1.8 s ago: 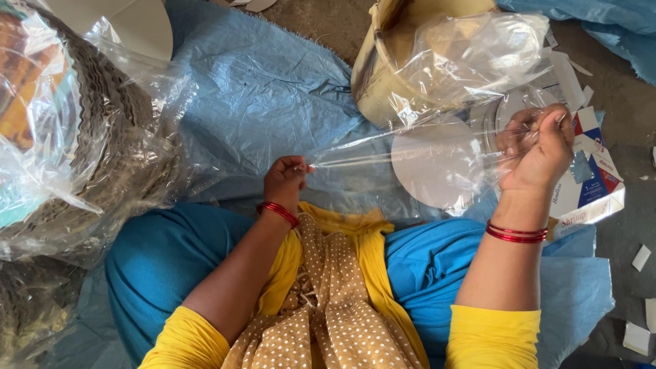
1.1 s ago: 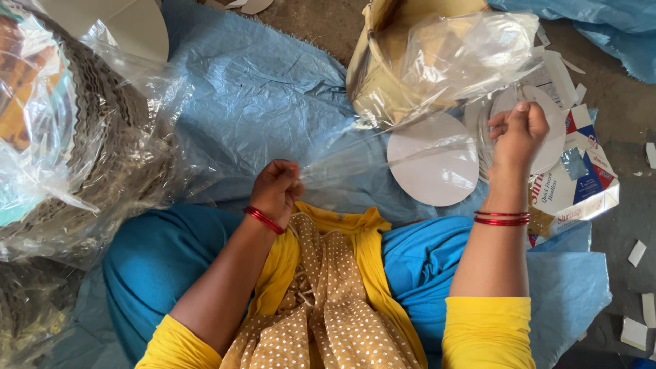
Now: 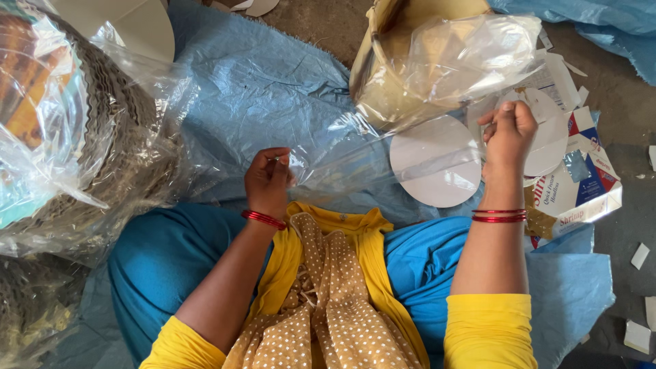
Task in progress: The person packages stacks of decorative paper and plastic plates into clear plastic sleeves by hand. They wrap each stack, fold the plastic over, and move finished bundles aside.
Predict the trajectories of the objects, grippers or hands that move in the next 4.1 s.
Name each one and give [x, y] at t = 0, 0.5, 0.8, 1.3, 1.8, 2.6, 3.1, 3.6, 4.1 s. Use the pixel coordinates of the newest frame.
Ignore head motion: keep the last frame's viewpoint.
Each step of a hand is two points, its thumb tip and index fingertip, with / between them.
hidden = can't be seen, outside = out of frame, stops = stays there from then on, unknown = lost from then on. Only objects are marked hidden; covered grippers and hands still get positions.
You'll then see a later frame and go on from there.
clear plastic sleeve: [390, 154] [389, 152] [390, 149] [399, 150] [390, 135] [385, 132] [313, 114] [337, 113] [343, 125]
left hand: [288, 159]/[289, 154] [288, 159]/[294, 156] [291, 160]/[292, 152] [320, 191]/[321, 190] [285, 156]/[290, 170] [289, 161]/[285, 162] [264, 160]/[276, 164] [288, 172]/[293, 179] [279, 167]/[287, 172]
right hand: [507, 100]/[494, 116] [508, 99]/[497, 114] [513, 99]/[500, 112] [537, 96]/[521, 111] [535, 94]/[520, 112] [515, 93]/[503, 107] [371, 134]/[397, 111] [316, 187]/[317, 190] [318, 184]/[325, 188]

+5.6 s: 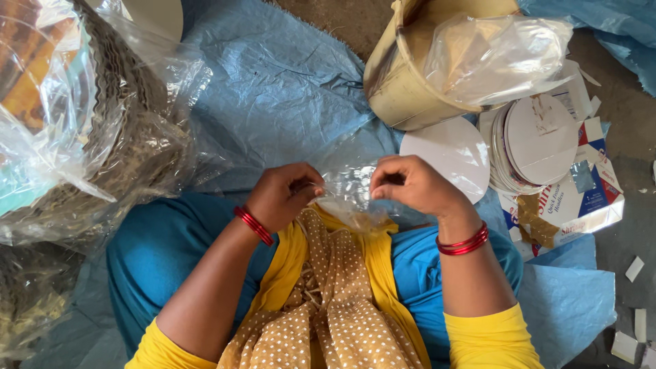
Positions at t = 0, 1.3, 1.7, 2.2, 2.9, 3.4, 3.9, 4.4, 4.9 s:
clear plastic sleeve: [354, 184] [359, 175] [361, 175] [355, 175] [343, 178] [342, 190] [349, 180] [358, 174] [363, 169]
left hand: [317, 193]/[319, 186] [325, 182]/[320, 187] [327, 187]/[325, 185] [338, 193]/[338, 166] [329, 179]/[317, 191] [303, 163]/[312, 170] [328, 195]/[323, 196] [322, 177]/[327, 193] [329, 193]/[325, 198]
right hand: [373, 199]/[375, 195] [395, 157]/[404, 165] [400, 154]/[407, 164] [363, 179]/[367, 181] [365, 168]/[386, 149] [365, 168]/[369, 157] [372, 165]/[373, 157] [380, 161]/[382, 150] [384, 159]/[385, 148]

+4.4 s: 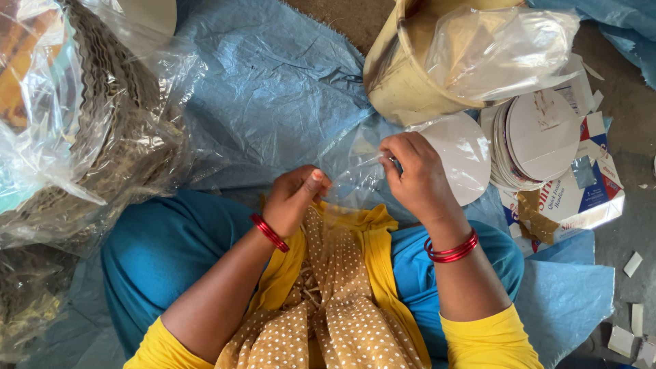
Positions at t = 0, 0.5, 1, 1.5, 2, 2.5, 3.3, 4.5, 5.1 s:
clear plastic sleeve: [359, 172] [364, 167] [359, 173] [360, 173] [362, 178] [358, 157] [370, 159] stops
left hand: [322, 175]/[327, 190] [329, 190]/[325, 195] [329, 184]/[329, 185] [333, 181]/[322, 196] [339, 207]/[334, 203] [320, 171]/[321, 185] [307, 162]/[308, 179] [315, 174]/[317, 177] [300, 165]/[316, 185]
right hand: [382, 159]/[384, 148] [386, 157]/[387, 146] [382, 161]/[384, 148] [380, 163]/[383, 152] [386, 158]/[389, 147] [374, 202]/[379, 163] [356, 231]/[355, 207] [337, 181]/[340, 176] [334, 186]/[336, 179]

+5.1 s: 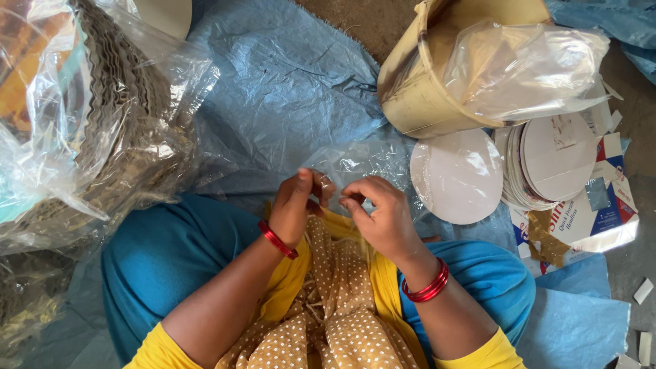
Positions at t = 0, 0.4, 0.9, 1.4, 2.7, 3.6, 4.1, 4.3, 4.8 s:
clear plastic sleeve: [379, 172] [377, 175] [380, 172] [374, 176] [379, 182] [380, 185] [376, 189] [375, 187] [376, 176]
left hand: [309, 174]/[325, 196] [330, 185]/[324, 192] [311, 177]/[322, 185] [319, 185]/[314, 185] [331, 208]/[329, 214] [327, 198]/[323, 202] [330, 201]/[325, 203] [329, 200]/[325, 202] [323, 191]/[318, 196]
right hand: [344, 200]/[347, 193] [340, 206]/[344, 194] [352, 193]/[354, 189] [355, 245]/[354, 185] [426, 177]/[430, 194] [464, 167]/[406, 171] [401, 187]/[414, 194] [394, 193]/[398, 196] [454, 178]/[406, 164]

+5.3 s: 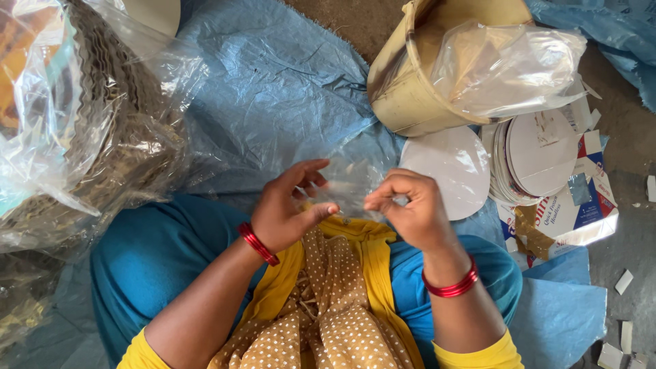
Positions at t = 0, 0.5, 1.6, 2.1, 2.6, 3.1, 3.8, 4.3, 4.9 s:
clear plastic sleeve: [359, 179] [356, 195] [353, 206] [349, 199] [348, 194] [356, 194] [367, 164] [356, 162] [366, 148]
left hand: [332, 204]/[325, 174] [331, 201]/[325, 201] [336, 211]/[337, 206] [340, 207]/[329, 203] [342, 201]/[321, 210] [338, 206]/[328, 205] [335, 205]/[334, 206] [324, 194]/[332, 195] [347, 219]/[337, 219]
right hand: [372, 202]/[375, 203] [372, 188]/[375, 195] [352, 211]/[348, 198] [355, 192]/[355, 194] [356, 198]/[358, 200] [383, 188]/[382, 189] [427, 168]/[453, 145] [364, 184]/[370, 176] [375, 180]/[381, 177]

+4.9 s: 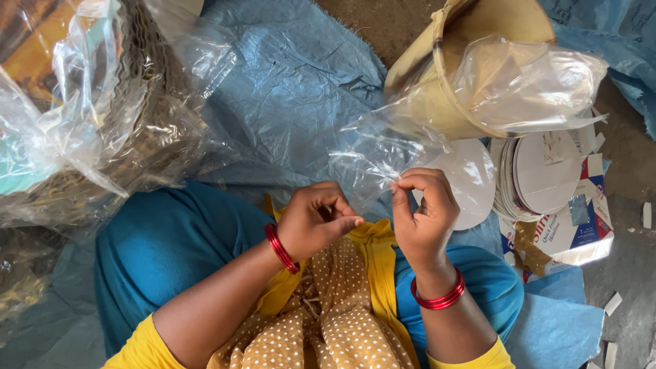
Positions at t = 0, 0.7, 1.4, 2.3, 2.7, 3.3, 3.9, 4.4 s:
clear plastic sleeve: [387, 152] [390, 155] [399, 154] [390, 155] [385, 157] [364, 156] [371, 145] [362, 149]
left hand: [361, 221]/[350, 220] [357, 219]/[350, 212] [356, 206]/[343, 210] [350, 197]/[331, 209] [359, 222]/[354, 212] [346, 198]/[346, 218] [346, 195]/[346, 196] [343, 190]/[341, 190]
right hand: [394, 184]/[401, 183] [409, 179]/[418, 178] [424, 172]/[434, 172] [409, 178]/[418, 176] [411, 175]/[415, 170] [392, 179]/[396, 176] [381, 188]/[376, 184] [365, 194]/[374, 182]

